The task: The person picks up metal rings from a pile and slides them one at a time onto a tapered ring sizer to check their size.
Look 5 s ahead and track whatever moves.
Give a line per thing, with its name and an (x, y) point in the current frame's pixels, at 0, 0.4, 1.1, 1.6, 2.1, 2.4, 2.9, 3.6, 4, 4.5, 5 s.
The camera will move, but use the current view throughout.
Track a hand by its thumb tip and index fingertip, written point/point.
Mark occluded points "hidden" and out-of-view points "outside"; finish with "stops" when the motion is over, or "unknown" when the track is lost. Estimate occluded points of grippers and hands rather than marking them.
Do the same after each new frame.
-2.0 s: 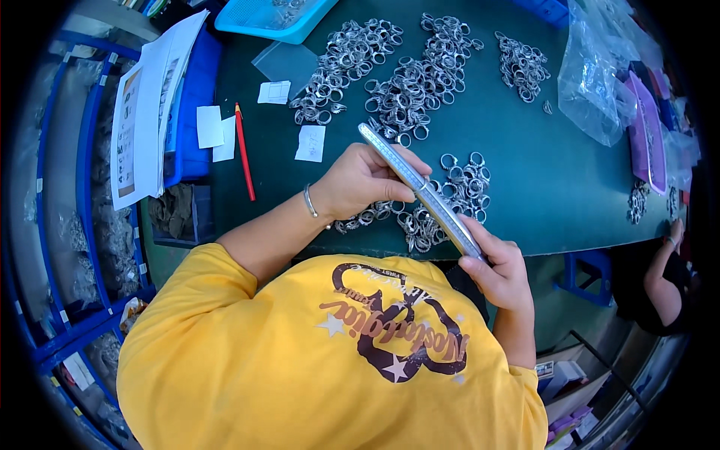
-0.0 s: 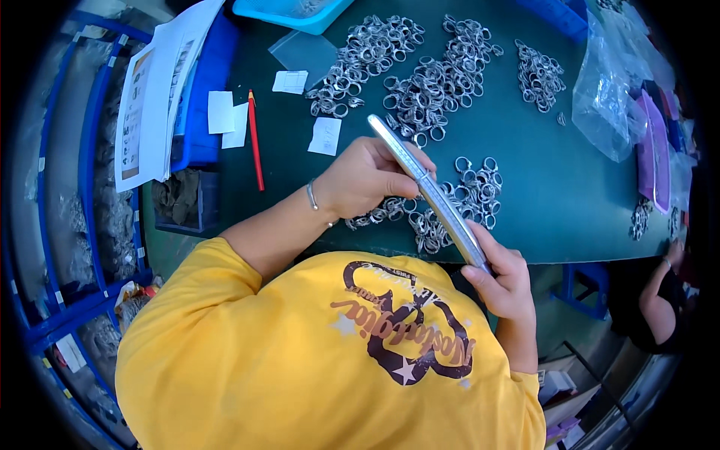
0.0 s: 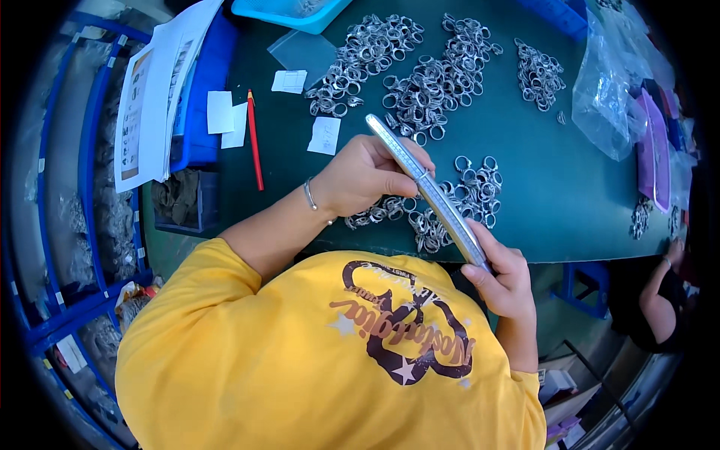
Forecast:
tapered metal ring sizer: (433, 193) (452, 192) (528, 177) (485, 186) (448, 190) (457, 187) (491, 202) (565, 174) (530, 175) (480, 190) (443, 194)
silver metal ring: (422, 177) (400, 113) hidden hidden hidden hidden hidden hidden hidden hidden hidden
silver metal ring: hidden hidden hidden (434, 116) (444, 183) (456, 177) (462, 124) hidden hidden hidden hidden
silver metal ring: hidden hidden hidden hidden hidden hidden hidden hidden (422, 189) (413, 132) (429, 172)
left hand: (416, 190)/(427, 167) (400, 129)/(408, 106) (454, 169)/(456, 167) (420, 107)/(436, 107) (437, 199)/(448, 172) (449, 190)/(456, 171) (460, 124)/(464, 119) (418, 169)/(424, 165) (420, 199)/(428, 185) (397, 128)/(417, 124) (420, 179)/(432, 164)
right hand: (467, 271)/(472, 223) (479, 277)/(482, 231) (518, 249)/(531, 215) (494, 265)/(505, 225) (474, 267)/(483, 219) (479, 269)/(482, 222) (510, 283)/(514, 241) (574, 214)/(564, 191) (531, 246)/(535, 210) (496, 270)/(500, 226) (474, 269)/(478, 221)

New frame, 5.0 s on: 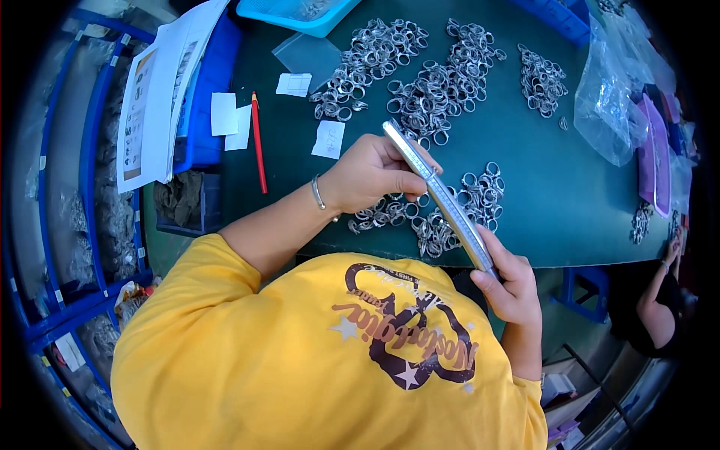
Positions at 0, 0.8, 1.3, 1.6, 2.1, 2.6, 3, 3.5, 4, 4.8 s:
tapered metal ring sizer: (444, 199) (482, 195) (460, 207) (429, 204) (444, 206) (513, 193) (500, 190) (447, 211) (436, 205) (477, 200)
silver metal ring: hidden hidden (386, 136) (420, 195) (393, 131) (423, 130) hidden hidden hidden hidden
silver metal ring: hidden hidden hidden hidden hidden hidden hidden (404, 153) (424, 190) hidden
left hand: (422, 185)/(434, 170) (347, 103)/(348, 96) (377, 136)/(391, 129) (413, 213)/(425, 190) (406, 158)/(417, 142) (418, 143)/(428, 126) (402, 197)/(389, 187) (411, 179)/(415, 138) (419, 204)/(430, 182) (373, 188)/(374, 182)
right hand: (474, 274)/(479, 227) (495, 268)/(501, 228) (482, 280)/(488, 237) (461, 274)/(462, 227) (472, 287)/(470, 239) (509, 270)/(516, 230) (500, 267)/(508, 227) (471, 283)/(478, 237) (464, 278)/(467, 232) (490, 276)/(497, 234)

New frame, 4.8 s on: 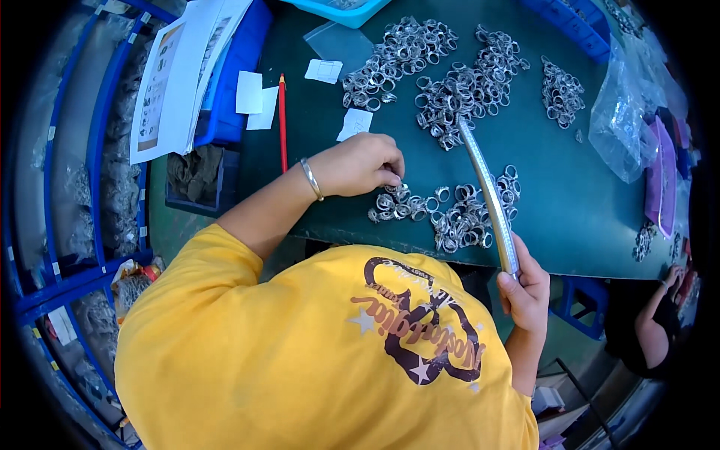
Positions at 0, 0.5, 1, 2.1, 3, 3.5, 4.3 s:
tapered metal ring sizer: (494, 199) (472, 209) (445, 201) (480, 199) (443, 202) (447, 202) (492, 196)
silver metal ring: (398, 184) (409, 142) (432, 178) hidden hidden hidden hidden
silver metal ring: hidden hidden hidden (408, 187) (425, 177) (431, 174) hidden
left hand: (394, 179)/(395, 173) (400, 142)/(409, 136) (431, 200)/(438, 171) (400, 183)/(408, 180) (423, 195)/(434, 171) (428, 179)/(437, 159) (414, 173)/(420, 167)
right hand: (501, 275)/(510, 234) (489, 282)/(497, 239) (476, 273)/(478, 226) (492, 271)/(501, 232) (474, 275)/(476, 229) (479, 279)/(479, 230) (501, 273)/(509, 232)

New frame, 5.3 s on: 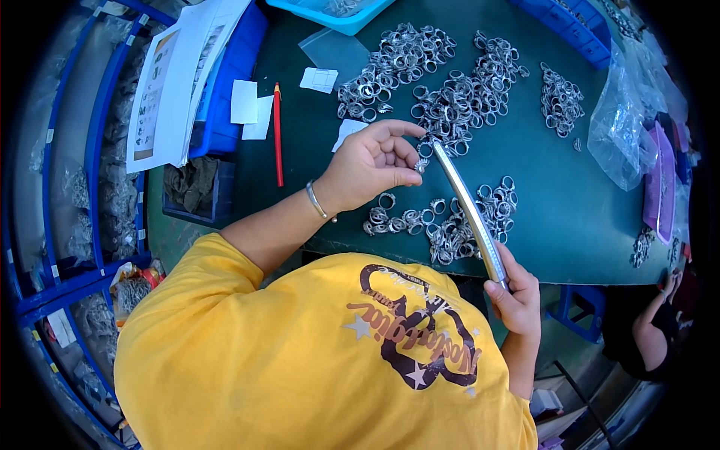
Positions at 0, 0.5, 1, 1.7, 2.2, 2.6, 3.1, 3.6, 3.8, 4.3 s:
tapered metal ring sizer: (474, 215) (473, 215) (467, 220) (474, 213) (473, 213) (494, 203) (493, 203) (490, 204) (488, 205) (485, 208)
silver metal ring: (421, 165) (419, 165) (414, 137) (419, 160) (417, 156) (409, 155) (412, 148) (439, 167) (438, 169) (445, 182)
left hand: (416, 177)/(424, 133) (417, 176)/(426, 155) (400, 143)/(410, 121) (419, 176)/(425, 150) (416, 170)/(421, 143) (410, 164)/(413, 144) (420, 153)/(413, 145) (426, 168)/(428, 160) (425, 171)/(427, 163) (427, 184)/(431, 180)

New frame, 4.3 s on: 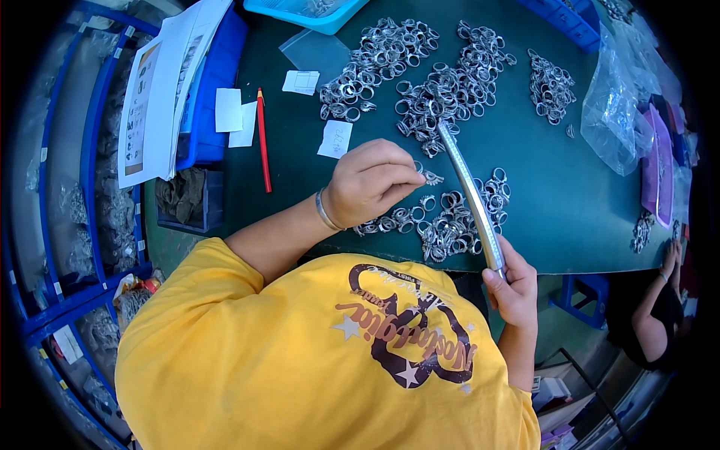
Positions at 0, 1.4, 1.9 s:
tapered metal ring sizer: (477, 201) (474, 202) (543, 151)
silver metal ring: (432, 178) (399, 143) (411, 144)
left hand: (414, 181)/(417, 177) (402, 154)/(399, 126) (408, 154)/(403, 129)
right hand: (485, 271)/(491, 236) (485, 271)/(490, 235) (527, 224)/(538, 190)

